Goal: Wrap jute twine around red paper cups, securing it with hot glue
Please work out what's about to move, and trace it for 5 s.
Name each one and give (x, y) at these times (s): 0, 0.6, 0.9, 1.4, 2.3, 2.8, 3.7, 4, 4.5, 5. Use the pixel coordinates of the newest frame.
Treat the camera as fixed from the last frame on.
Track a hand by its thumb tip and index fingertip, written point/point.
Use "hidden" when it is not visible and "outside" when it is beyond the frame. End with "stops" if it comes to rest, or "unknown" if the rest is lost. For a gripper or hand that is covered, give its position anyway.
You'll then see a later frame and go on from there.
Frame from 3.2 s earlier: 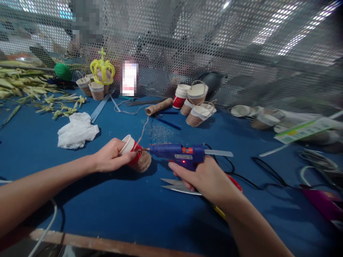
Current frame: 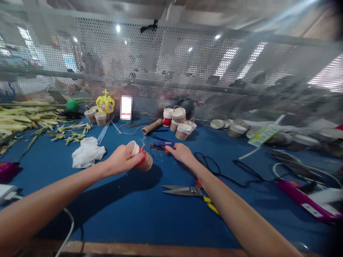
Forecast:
red paper cup partly wrapped in twine: (140, 158) (146, 170) (146, 169) (148, 169) (148, 172) (147, 172) (149, 173) (148, 171) (143, 164) (146, 166)
jute twine strand: (144, 143) (147, 150) (153, 153) (156, 152) (156, 155) (156, 155) (152, 157) (152, 153) (146, 145) (146, 146)
left hand: (143, 154)/(131, 160) (146, 168)/(137, 177) (146, 162)/(141, 170) (146, 157)/(142, 165) (146, 161)/(142, 170) (145, 160)/(141, 170) (145, 163)/(138, 177) (144, 163)/(137, 177) (142, 153)/(146, 160) (146, 161)/(151, 162)
right hand: (168, 146)/(170, 148) (146, 150)/(144, 151) (155, 146)/(153, 149) (158, 144)/(157, 147) (156, 147)/(156, 152) (156, 147)/(156, 153) (150, 154)/(151, 160) (149, 155)/(150, 161) (149, 164)/(151, 153) (151, 171)/(150, 156)

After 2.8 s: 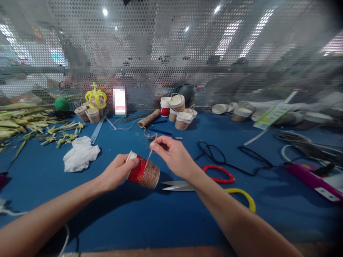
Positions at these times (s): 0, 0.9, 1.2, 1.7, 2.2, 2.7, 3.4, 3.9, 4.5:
red paper cup partly wrapped in twine: (143, 171) (144, 173) (144, 171) (139, 162) (142, 164) (143, 163) (144, 159) (143, 156) (145, 169)
jute twine strand: (151, 151) (148, 154) (147, 150) (140, 141) (141, 142) (140, 141) (140, 137) (140, 135) (142, 148)
left hand: (140, 158)/(137, 170) (139, 163)/(133, 178) (138, 163)/(132, 178) (137, 150)/(142, 157) (141, 159)/(148, 159) (142, 161)/(149, 161) (141, 164)/(153, 163) (134, 148)/(139, 151) (143, 160)/(146, 164)
right hand: (151, 143)/(151, 149) (146, 151)/(147, 157) (145, 152)/(146, 158) (145, 162)/(147, 149) (148, 168)/(147, 153) (150, 170)/(149, 152) (156, 157)/(153, 148) (151, 163)/(154, 150) (146, 156)/(143, 155)

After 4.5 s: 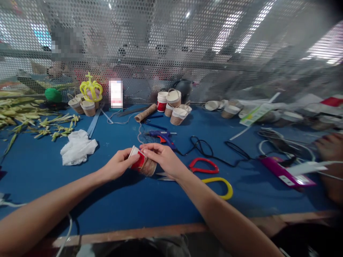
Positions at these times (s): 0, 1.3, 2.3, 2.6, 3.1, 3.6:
red paper cup partly wrapped in twine: (143, 162) (135, 158) (132, 153) stops
blue hot glue gun: (162, 136) (166, 128) (161, 158) (160, 161) stops
jute twine strand: (140, 143) (133, 136) stops
left hand: (141, 154)/(144, 158) (135, 150)/(133, 157) (133, 144)/(136, 151) (132, 144)/(134, 151) stops
right hand: (144, 150)/(141, 150) (166, 138)/(166, 135) (156, 162)/(161, 167) (156, 165)/(159, 168) stops

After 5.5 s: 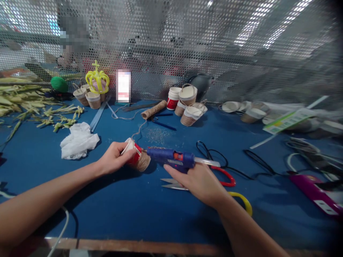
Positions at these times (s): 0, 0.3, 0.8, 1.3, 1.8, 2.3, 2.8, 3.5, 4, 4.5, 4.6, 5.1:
blue hot glue gun: (173, 158) (175, 159) (173, 158) (173, 162) (174, 159) (174, 156) (174, 156) (174, 159) (167, 169) (175, 156) (177, 152) (178, 136)
right hand: (169, 166)/(166, 170) (168, 168)/(173, 181) (168, 168)/(170, 178) (167, 167)/(167, 175) (169, 165)/(167, 171) (167, 166)/(183, 181) (167, 165)/(182, 178) (167, 169)/(176, 178) (163, 173)/(167, 180) (167, 165)/(178, 176) (168, 161)/(180, 174) (173, 140)/(177, 147)

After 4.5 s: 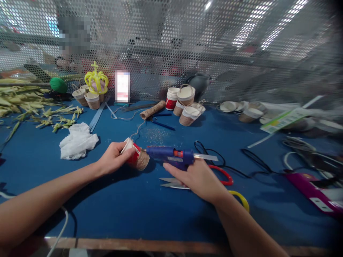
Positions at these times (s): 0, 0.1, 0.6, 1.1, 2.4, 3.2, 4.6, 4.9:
red paper cup partly wrapped in twine: (136, 155) (137, 155) (136, 156) (136, 157) (138, 160) (137, 156) (143, 170) (143, 170)
blue hot glue gun: (173, 156) (175, 151) (176, 135) (173, 138) hidden hidden (175, 143) (175, 143)
jute twine strand: (137, 132) (137, 132) (136, 133) (136, 134) (152, 148) (154, 143) (150, 152) (148, 154)
left hand: (135, 149)/(135, 157) (135, 150)/(132, 159) (135, 150)/(133, 158) (135, 153)/(131, 161) (140, 146)/(138, 153) (138, 146)/(138, 152) (141, 161)/(140, 168) (142, 163)/(140, 169)
right hand: (165, 164)/(176, 175) (166, 160)/(179, 173) (172, 139)/(175, 146) (171, 136)/(178, 144) (156, 138)/(155, 143) (154, 144)/(154, 150) (148, 145)/(152, 153) (145, 147)/(150, 156)

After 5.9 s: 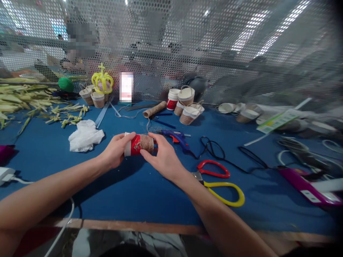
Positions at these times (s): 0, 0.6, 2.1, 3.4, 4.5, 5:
red paper cup partly wrapped in twine: (139, 144) (140, 144) (141, 146) (145, 154) (141, 149) (142, 151)
jute twine strand: (148, 128) (147, 127) (147, 127) (146, 135) (142, 129) (141, 128)
left hand: (137, 132)/(138, 138) (138, 134)/(139, 139) (139, 138)/(143, 140) (146, 146)/(142, 154) (142, 141)/(138, 152) (143, 142)/(140, 154)
right hand: (142, 150)/(147, 133) (144, 150)/(148, 135) (145, 150)/(150, 137) (152, 139)/(142, 139) (166, 130)/(165, 129) (176, 139)/(178, 138)

